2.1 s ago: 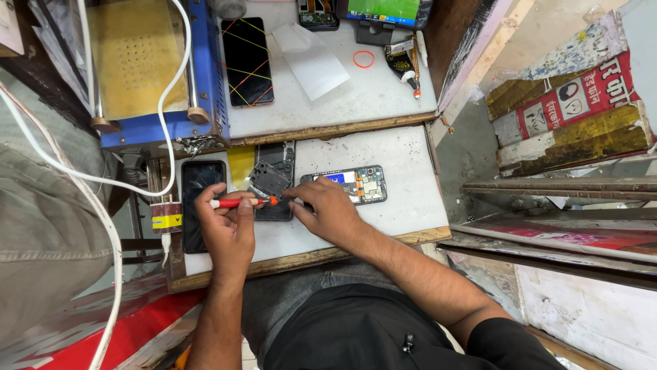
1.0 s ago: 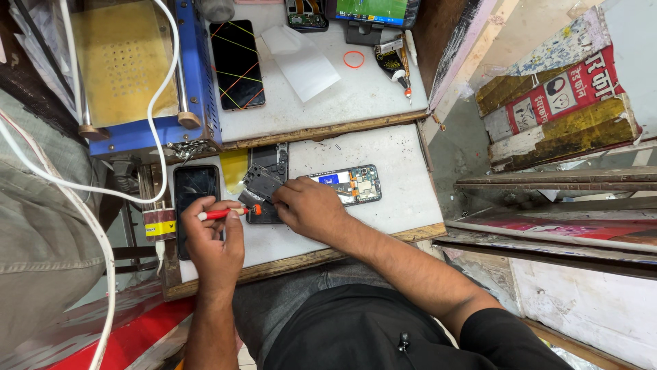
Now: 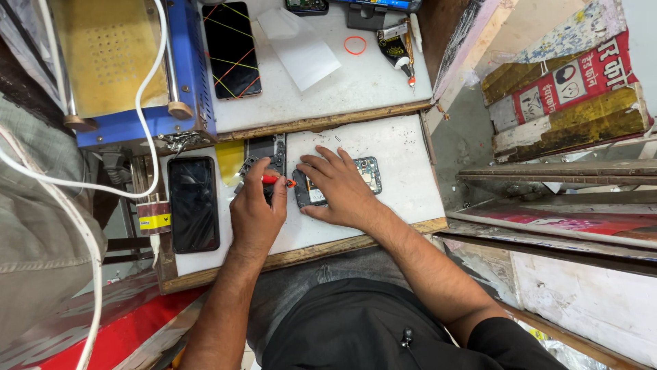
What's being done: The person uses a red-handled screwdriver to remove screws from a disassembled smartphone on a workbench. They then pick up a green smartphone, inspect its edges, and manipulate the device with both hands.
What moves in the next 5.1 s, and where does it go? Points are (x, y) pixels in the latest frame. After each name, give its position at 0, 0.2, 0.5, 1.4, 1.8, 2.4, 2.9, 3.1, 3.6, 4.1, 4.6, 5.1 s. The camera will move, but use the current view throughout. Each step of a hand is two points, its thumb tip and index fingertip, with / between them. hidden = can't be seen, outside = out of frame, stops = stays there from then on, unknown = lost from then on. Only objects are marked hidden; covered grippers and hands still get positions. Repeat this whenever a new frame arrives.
red-handled screwdriver: (275, 181) (275, 182) (276, 182) (289, 177) hidden hidden hidden (285, 171) (290, 172) (263, 171) (293, 175) (297, 177)
left hand: (283, 180)/(266, 160) (282, 182)/(266, 160) (283, 183)/(267, 161) (297, 181)/(292, 162) (303, 181)/(305, 163) (297, 178)/(297, 157) (298, 176)/(291, 153) (296, 175)/(288, 155) (300, 176)/(295, 156) (272, 171)/(253, 146) (297, 181)/(286, 177) (293, 182)/(287, 181)

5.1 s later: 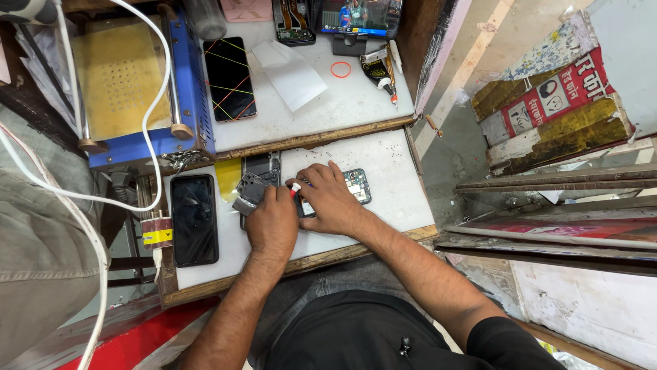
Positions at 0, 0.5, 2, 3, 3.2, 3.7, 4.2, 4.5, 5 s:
red-handled screwdriver: (293, 193) (267, 207) (304, 204) (287, 216) (281, 233) (275, 242) (263, 221) (258, 225) (286, 237)
disassembled smartphone: (330, 192) (329, 194) (324, 189) (319, 204) (317, 210) (313, 213) (325, 200) (324, 209) (324, 214)
small black speaker cover: (295, 203) (295, 203) hidden (320, 160) (301, 175) (266, 190) stops
left hand: (289, 198)/(284, 198) (271, 208)/(261, 199) (338, 203)/(296, 165) (318, 216)/(286, 186) (303, 228)/(279, 201) (295, 233)/(273, 209) (274, 218)/(260, 199) (272, 223)/(259, 203) (302, 245)/(286, 213)
right hand: (301, 223)/(292, 182) (302, 206)/(291, 184) (335, 202)/(324, 177) (341, 180)/(330, 170) (326, 184)/(314, 179) (297, 165)/(287, 151) (351, 174)/(343, 156) (353, 186)/(349, 172) (364, 190)/(353, 168)

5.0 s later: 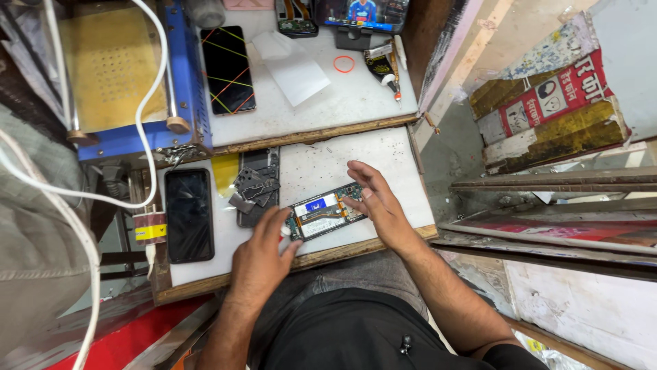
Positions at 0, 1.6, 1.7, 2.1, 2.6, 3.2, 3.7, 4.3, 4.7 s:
red-handled screwdriver: (283, 234) (284, 235) (285, 232) (289, 228) (288, 229) (267, 237) (247, 226) (237, 227) (230, 227)
left hand: (300, 242)/(284, 209) (294, 231)/(286, 218) (294, 230)/(286, 219) (296, 227)/(286, 215) (296, 226)/(286, 214) (278, 232)/(269, 218) (257, 220)/(243, 201) (242, 217)/(234, 199) (297, 237)/(289, 218)

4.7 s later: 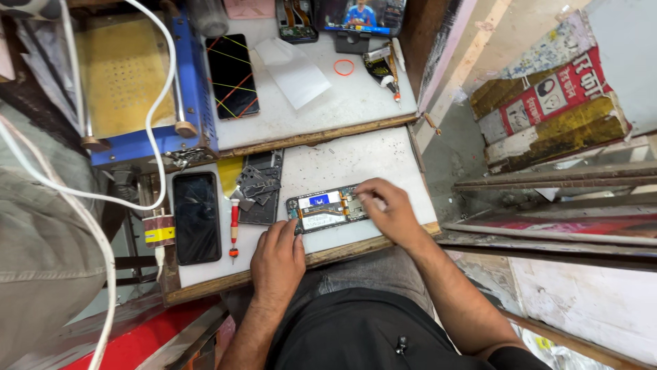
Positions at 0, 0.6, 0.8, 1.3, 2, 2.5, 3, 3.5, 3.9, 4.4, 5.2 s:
left hand: (300, 239)/(292, 220) (308, 244)/(298, 224) (307, 244)/(298, 225) (315, 233)/(308, 212) (324, 219)/(323, 203) stops
right hand: (360, 199)/(355, 192) (373, 210)/(363, 187) (368, 213)/(359, 187) (370, 212)/(362, 189) (346, 228)/(342, 195) (354, 210)/(355, 181) (363, 201)/(361, 174) (341, 212)/(339, 180) (370, 188)/(363, 173) (338, 214)/(335, 183) (365, 193)/(358, 177)

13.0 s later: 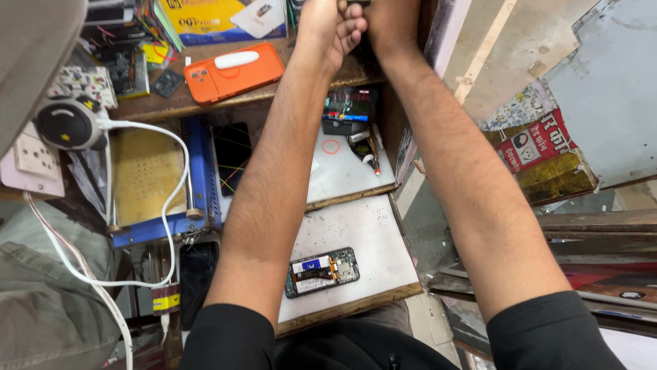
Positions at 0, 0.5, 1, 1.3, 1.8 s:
light green smartphone: (357, 3) (315, 51) (273, 263) (321, 279) (361, 286)
left hand: outside (269, 66)/(275, 83) (241, 301)/(261, 302) (312, 331)/(317, 326) (358, 317)/(364, 286)

